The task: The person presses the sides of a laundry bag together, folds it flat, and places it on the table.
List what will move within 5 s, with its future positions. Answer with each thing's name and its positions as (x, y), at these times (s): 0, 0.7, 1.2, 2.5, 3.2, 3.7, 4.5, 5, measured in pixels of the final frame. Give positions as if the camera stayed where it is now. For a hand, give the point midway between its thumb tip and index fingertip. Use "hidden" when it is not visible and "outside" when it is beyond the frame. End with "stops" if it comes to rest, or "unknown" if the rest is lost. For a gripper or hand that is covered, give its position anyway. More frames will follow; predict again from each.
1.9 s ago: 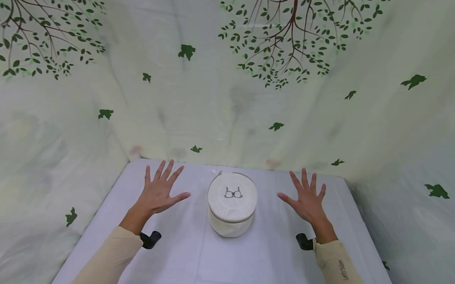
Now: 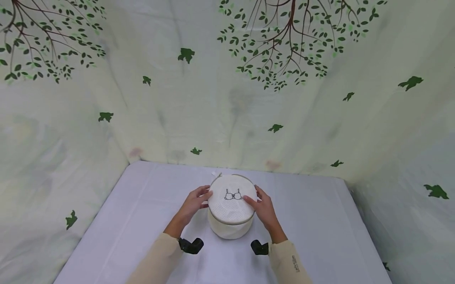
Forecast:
left hand: (206, 188) (209, 192) (211, 194) (210, 194) (207, 193) (209, 198) (217, 209) (218, 212)
right hand: (242, 190) (238, 196) (238, 196) (240, 198) (238, 199) (239, 200) (227, 208) (226, 211)

